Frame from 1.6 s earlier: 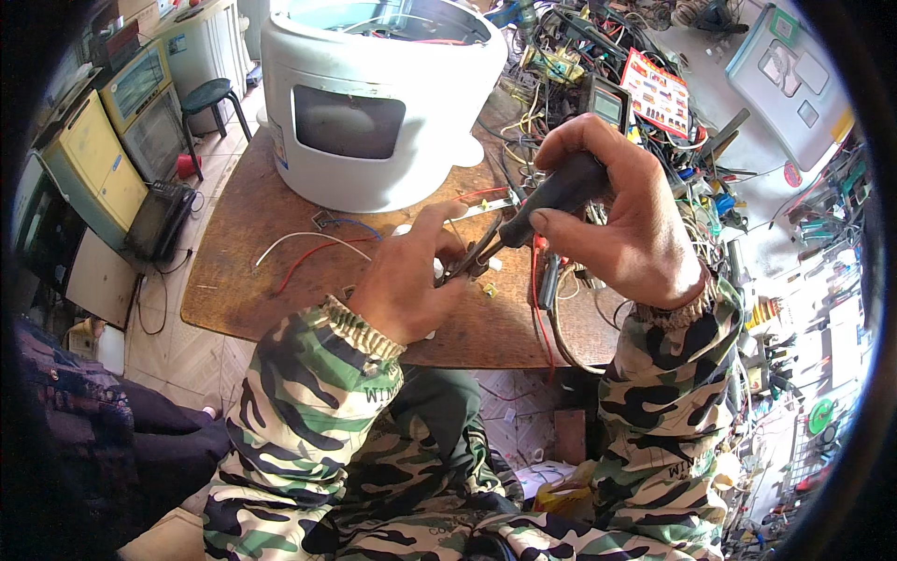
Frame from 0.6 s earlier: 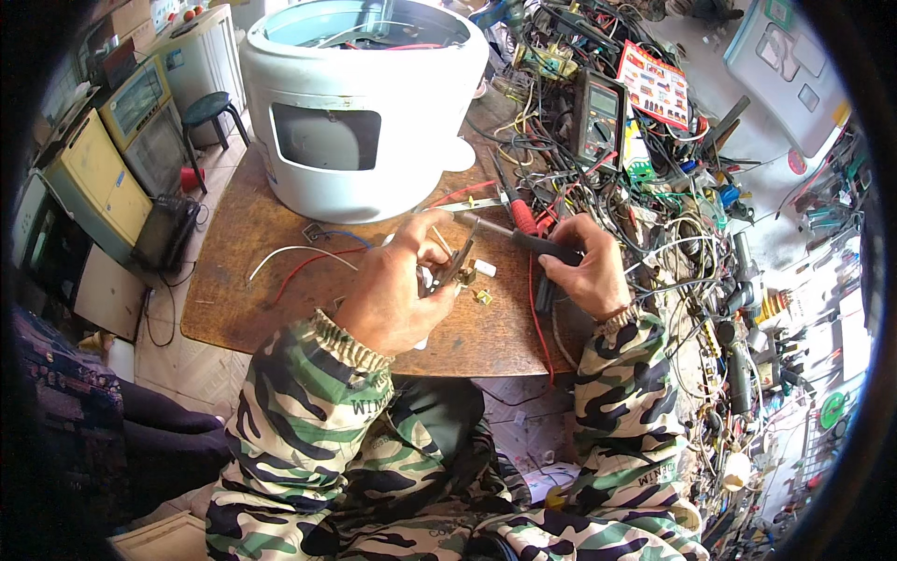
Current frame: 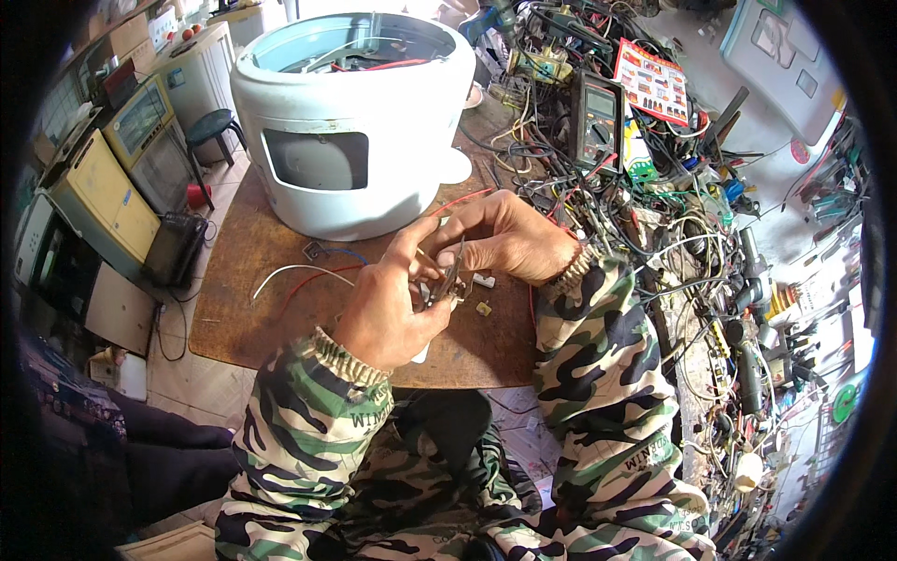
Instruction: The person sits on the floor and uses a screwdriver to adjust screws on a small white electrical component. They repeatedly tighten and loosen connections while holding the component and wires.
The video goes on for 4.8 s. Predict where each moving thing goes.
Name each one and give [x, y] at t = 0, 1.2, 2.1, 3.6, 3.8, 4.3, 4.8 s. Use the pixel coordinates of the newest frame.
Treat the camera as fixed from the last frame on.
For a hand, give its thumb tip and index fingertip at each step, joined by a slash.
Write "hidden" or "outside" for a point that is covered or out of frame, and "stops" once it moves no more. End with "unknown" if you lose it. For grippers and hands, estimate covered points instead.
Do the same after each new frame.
right hand: [441, 259]/[432, 256] [452, 291]/[461, 280] [460, 288]/[457, 271] [463, 281]/[457, 278] [462, 281]/[457, 276] [457, 282]/[452, 278] [469, 270]/[440, 252]

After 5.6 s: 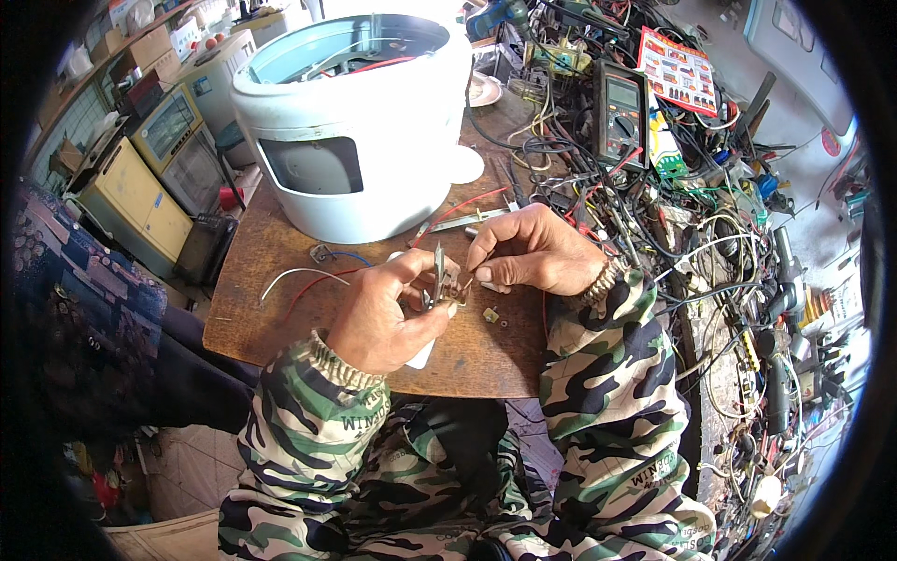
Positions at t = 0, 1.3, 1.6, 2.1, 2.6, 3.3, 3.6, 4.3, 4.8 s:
small metal switch assembly: [443, 282] [444, 284] [445, 285] [445, 284] [494, 293] [519, 306] [509, 305] [463, 314] [447, 308]
short red wire: [311, 283] [311, 283] [311, 283] [311, 283] [311, 283] [311, 283] [304, 276] [450, 185] [494, 267]
thin wire with ring terminal: [467, 285] [472, 281] [482, 256] [471, 254] [463, 234] hidden hidden hidden [486, 262]
left hand: [446, 308]/[449, 273] [451, 307]/[446, 288] [451, 307]/[447, 287] [451, 305]/[448, 284] [483, 310]/[478, 287] [499, 321]/[487, 303] [488, 321]/[482, 300] [464, 328]/[464, 304] [457, 327]/[461, 304]
right hand: [480, 280]/[472, 277] [484, 280]/[474, 275] [496, 253]/[487, 248] [488, 259]/[477, 246] [501, 237]/[492, 224] [427, 268]/[416, 253] [408, 264]/[400, 256] [548, 189]/[549, 185] [528, 234]/[523, 218]

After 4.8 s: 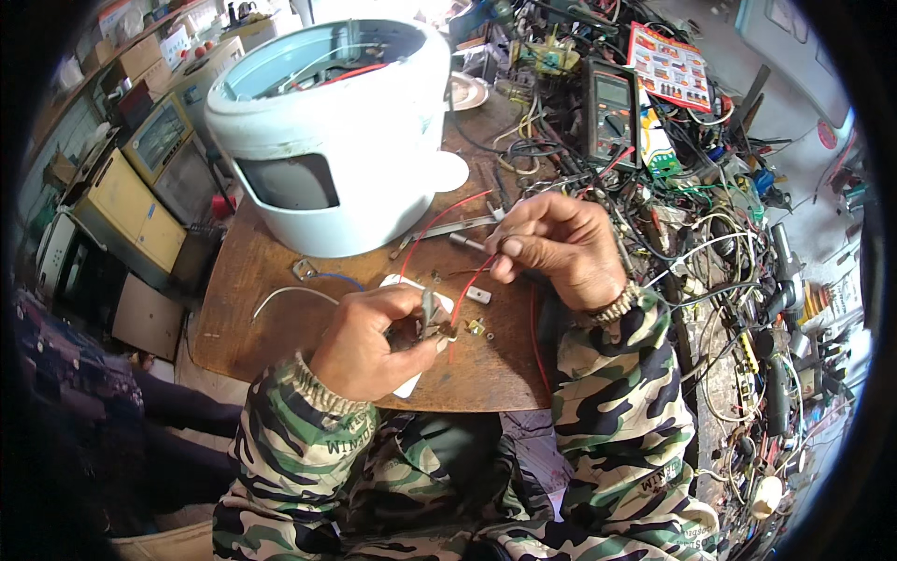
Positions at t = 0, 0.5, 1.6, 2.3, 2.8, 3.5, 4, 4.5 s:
small metal switch assembly: [430, 321] [421, 316] [435, 310] [441, 305] stops
short red wire: [468, 286] [476, 289] [479, 224] [545, 262] [495, 428] [495, 425] [484, 427] [501, 331]
right hand: [510, 243]/[504, 227] [504, 236]/[499, 228] [543, 199]/[534, 193] [570, 222]/[549, 225] [472, 331]/[464, 349] [476, 322]/[467, 338] [481, 324]/[465, 339] [592, 215]/[562, 208]

